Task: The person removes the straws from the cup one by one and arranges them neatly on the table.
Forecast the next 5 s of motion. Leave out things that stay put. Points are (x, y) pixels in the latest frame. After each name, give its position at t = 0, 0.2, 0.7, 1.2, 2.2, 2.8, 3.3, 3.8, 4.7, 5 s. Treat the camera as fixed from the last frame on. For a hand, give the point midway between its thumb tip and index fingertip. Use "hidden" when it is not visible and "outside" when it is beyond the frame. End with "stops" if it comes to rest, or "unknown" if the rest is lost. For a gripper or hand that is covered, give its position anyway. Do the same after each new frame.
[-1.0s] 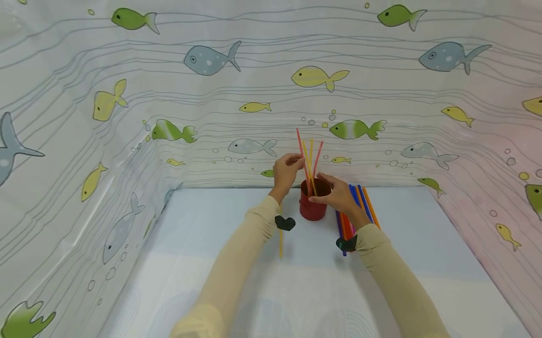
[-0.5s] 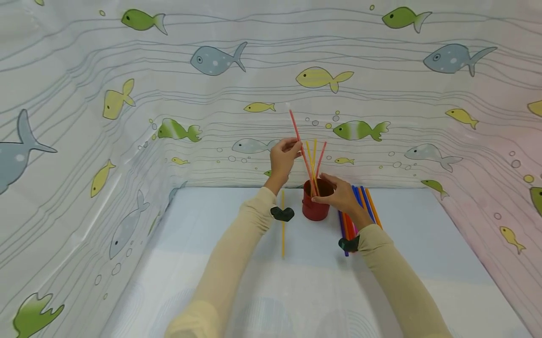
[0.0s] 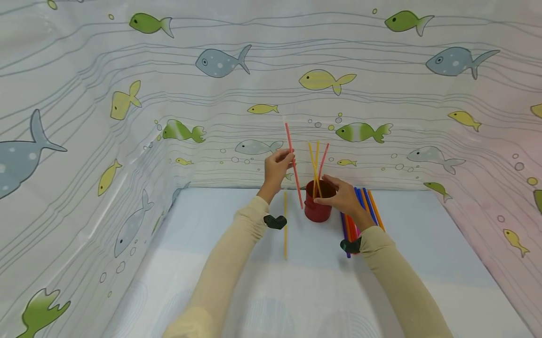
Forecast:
pink straw: (294, 166) (291, 172) (285, 190) (279, 206) (280, 216) (279, 219) (279, 222) stops
left hand: (289, 152) (287, 159) (280, 176) (276, 190) (276, 203) (275, 206) (276, 208) (275, 208) (285, 193) (295, 181)

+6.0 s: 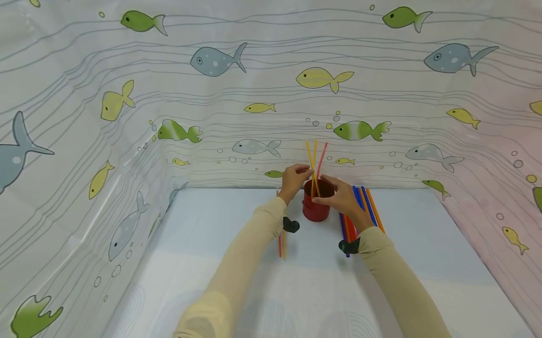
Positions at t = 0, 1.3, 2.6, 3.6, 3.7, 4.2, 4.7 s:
yellow straw: (313, 173) (315, 174) (305, 152) (279, 182) (278, 185) (272, 198) (272, 210)
left hand: (307, 168) (310, 165) (296, 136) (273, 166) (272, 170) (268, 184) (268, 195)

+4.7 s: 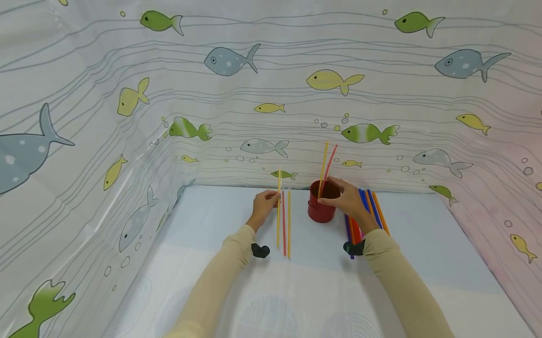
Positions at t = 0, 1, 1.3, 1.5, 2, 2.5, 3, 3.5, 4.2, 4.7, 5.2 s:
yellow straw: (279, 209) (278, 216) (278, 217) (277, 217) (282, 222) (282, 222) (282, 221) (283, 221) (286, 221) (302, 226) (302, 226)
left hand: (275, 194) (274, 203) (275, 204) (274, 205) (273, 205) (273, 206) (275, 201) (276, 203) (279, 198) (291, 189) (303, 176)

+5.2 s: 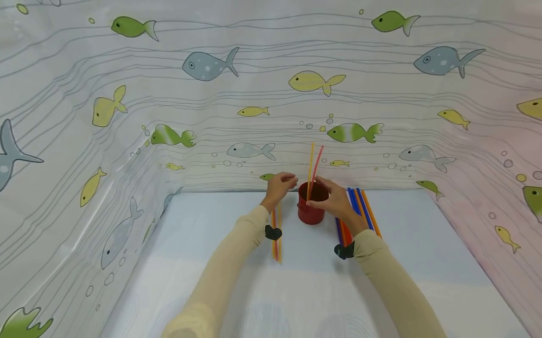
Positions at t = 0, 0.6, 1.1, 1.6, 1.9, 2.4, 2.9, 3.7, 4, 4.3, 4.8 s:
yellow straw: (310, 176) (310, 176) (310, 175) (309, 174) (309, 174) (309, 171) (307, 163) (269, 176) (261, 187) (258, 198) (257, 218)
left hand: (291, 178) (303, 174) (306, 175) (305, 174) (305, 174) (305, 167) (301, 153) (265, 162) (257, 174) (257, 184) (259, 200)

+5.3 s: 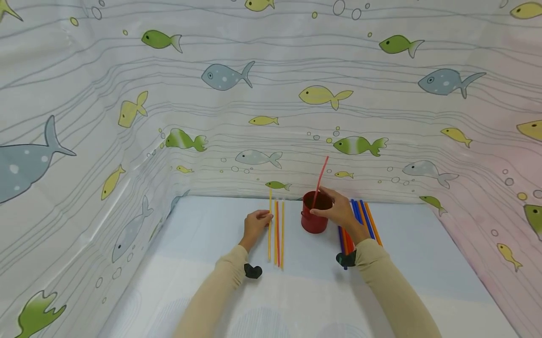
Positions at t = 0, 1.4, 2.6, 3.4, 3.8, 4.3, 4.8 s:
yellow straw: (270, 226) (280, 240) stops
left hand: (266, 214) (266, 213) (297, 185) (312, 181) (314, 183) stops

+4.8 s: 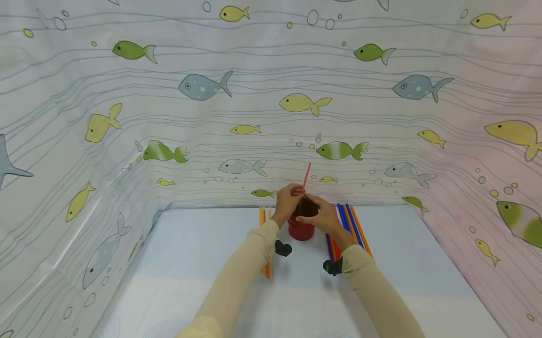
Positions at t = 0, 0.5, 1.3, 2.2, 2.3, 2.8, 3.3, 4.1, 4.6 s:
pink straw: (302, 193) (300, 189) (292, 168) (261, 192) (260, 195) (254, 214) (254, 227) (255, 236) (256, 241)
left hand: (300, 190) (297, 185) (289, 160) (258, 182) (256, 185) (249, 204) (249, 215) (250, 224) (248, 224)

